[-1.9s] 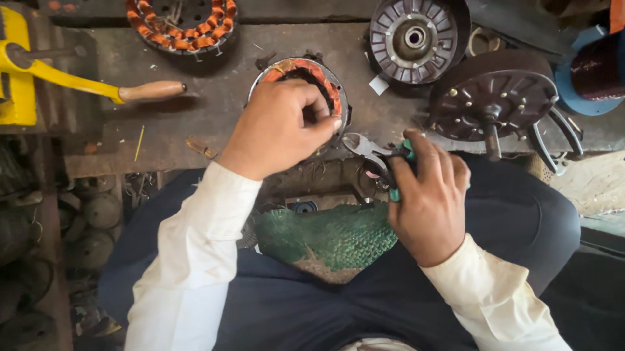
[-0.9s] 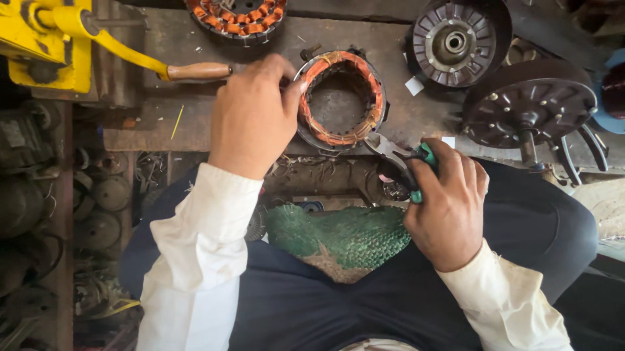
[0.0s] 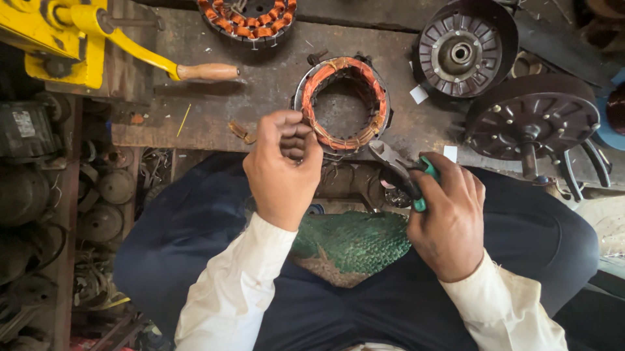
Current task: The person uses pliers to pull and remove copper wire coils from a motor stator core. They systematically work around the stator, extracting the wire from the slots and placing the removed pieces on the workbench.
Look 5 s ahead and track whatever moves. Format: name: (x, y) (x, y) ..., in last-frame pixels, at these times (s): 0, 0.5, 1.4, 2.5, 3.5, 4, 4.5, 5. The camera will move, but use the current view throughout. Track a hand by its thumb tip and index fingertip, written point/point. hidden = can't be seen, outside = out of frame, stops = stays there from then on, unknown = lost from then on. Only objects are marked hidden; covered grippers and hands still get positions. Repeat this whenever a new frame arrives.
green-handled cutting pliers: (406, 172) (402, 182) (420, 123) (409, 116) stops
left hand: (313, 133)/(296, 118) (318, 144)/(304, 129) (311, 149)/(298, 141) (301, 138)/(286, 129) (357, 168)/(340, 167) (338, 159)/(333, 161) (341, 156)/(323, 159) (325, 145)/(317, 124)
right hand: (424, 207)/(414, 172) (401, 205)/(401, 188) (414, 151)/(422, 122) (335, 162)/(340, 153) (377, 164)/(380, 152) (374, 140)/(359, 118) (353, 149)/(349, 128) (354, 140)/(347, 125)

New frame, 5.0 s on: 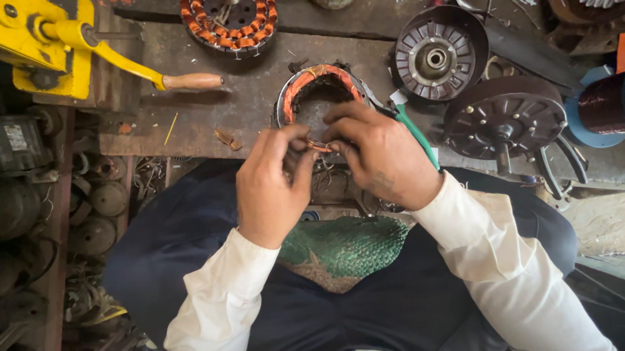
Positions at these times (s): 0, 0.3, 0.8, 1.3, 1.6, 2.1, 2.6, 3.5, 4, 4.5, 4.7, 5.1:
thin strand of binding wire: (337, 163) (339, 163) (342, 164) (339, 166) (339, 167) hidden hidden (363, 150) (349, 160) (339, 170) (341, 170) (344, 198)
left hand: (312, 152)/(304, 131) (312, 158)/(315, 137) (312, 153)/(319, 141) (313, 152)/(318, 144) (328, 163)/(333, 135) (329, 158)/(332, 142) (328, 159)/(333, 138) (324, 137)/(333, 133) (328, 135)/(340, 136) (325, 135)/(322, 132) (332, 131)/(332, 125) (324, 193)/(340, 190)
right hand: (340, 146)/(332, 131) (345, 179)/(352, 164) (351, 200)/(354, 190) (355, 198)/(349, 185) (353, 188)/(348, 164) (339, 168)/(337, 172) (339, 167)/(346, 163) (342, 161)/(349, 162) (345, 164)/(360, 150) (338, 191)/(344, 174) (344, 195)/(354, 183) (362, 272)/(353, 255)

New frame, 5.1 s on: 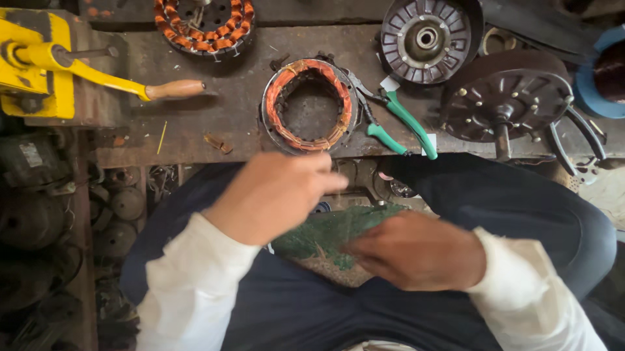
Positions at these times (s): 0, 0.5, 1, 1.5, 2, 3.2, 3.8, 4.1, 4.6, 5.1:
green-handled cutting pliers: (381, 113) (378, 117) (403, 144) (449, 138) (411, 161) (390, 160) (386, 154) (387, 153) (386, 157) (375, 158)
thin strand of binding wire: (338, 197) (352, 182) (340, 175) (327, 167) stops
left hand: (315, 193)/(332, 189) (361, 240)/(365, 223) (322, 164)/(325, 148) (320, 158)/(320, 149) (322, 157)/(320, 154) (323, 161)/(318, 171) (316, 161)/(320, 150) (327, 169)/(326, 162) (321, 154)/(320, 153) (321, 148)/(317, 147)
right hand: (359, 273)/(350, 255) (365, 144)/(382, 120) (400, 157)/(412, 160) (453, 143)/(427, 147) (394, 170)/(394, 159) (395, 192)/(400, 161) (400, 165)/(401, 155) (404, 164)/(405, 153) (394, 188)/(402, 161) (393, 182)/(393, 162)

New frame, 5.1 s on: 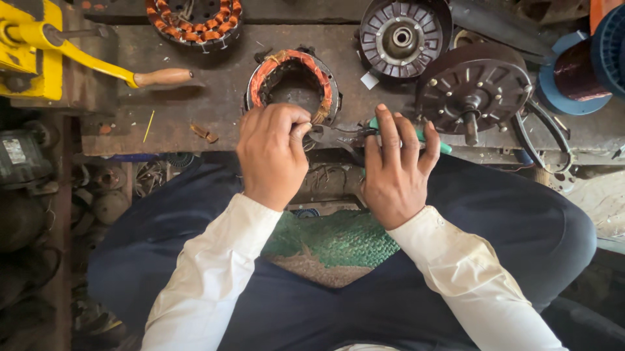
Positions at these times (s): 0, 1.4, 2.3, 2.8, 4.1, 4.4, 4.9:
motor stator with copper windings: (291, 96) (283, 93) (304, 88) (316, 109) (326, 110) stops
green-handled cutting pliers: (359, 141) (372, 152) (381, 141) (391, 164) (395, 176) (394, 175) (391, 182)
left hand: (305, 124)/(301, 121) (294, 120)/(295, 102) (285, 75)/(258, 54) (303, 101)/(275, 78) (320, 114)/(292, 75) stops
right hand: (376, 162)/(375, 142) (386, 181)/(375, 155) (393, 177)/(384, 136) (404, 191)/(393, 158) (393, 197)/(406, 171) (395, 191)/(408, 179) (398, 192)/(400, 186)

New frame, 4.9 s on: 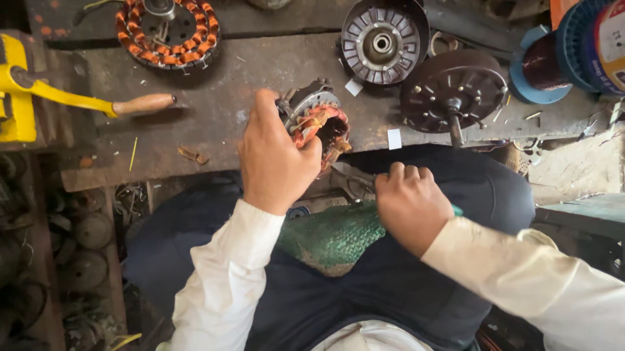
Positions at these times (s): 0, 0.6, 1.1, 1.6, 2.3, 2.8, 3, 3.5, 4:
green-handled cutting pliers: (381, 187) (388, 197) (378, 187) (381, 191) (393, 176) (400, 192) (436, 177) (375, 270) (395, 171)
thin strand of binding wire: hidden hidden hidden hidden (355, 148) (357, 155) (445, 126) (334, 234) hidden
left hand: (308, 131)/(279, 101) (305, 133)/(275, 102) (309, 133)/(278, 99) (309, 132)/(280, 95) (296, 119)/(270, 88) stops
right hand: (388, 196)/(390, 190) (392, 223)/(383, 193) (382, 206)/(387, 190) (385, 205)/(391, 199) (402, 197)/(399, 180) (408, 204)/(404, 184) (430, 205)/(434, 184) (383, 286)/(356, 271) (408, 201)/(396, 172)

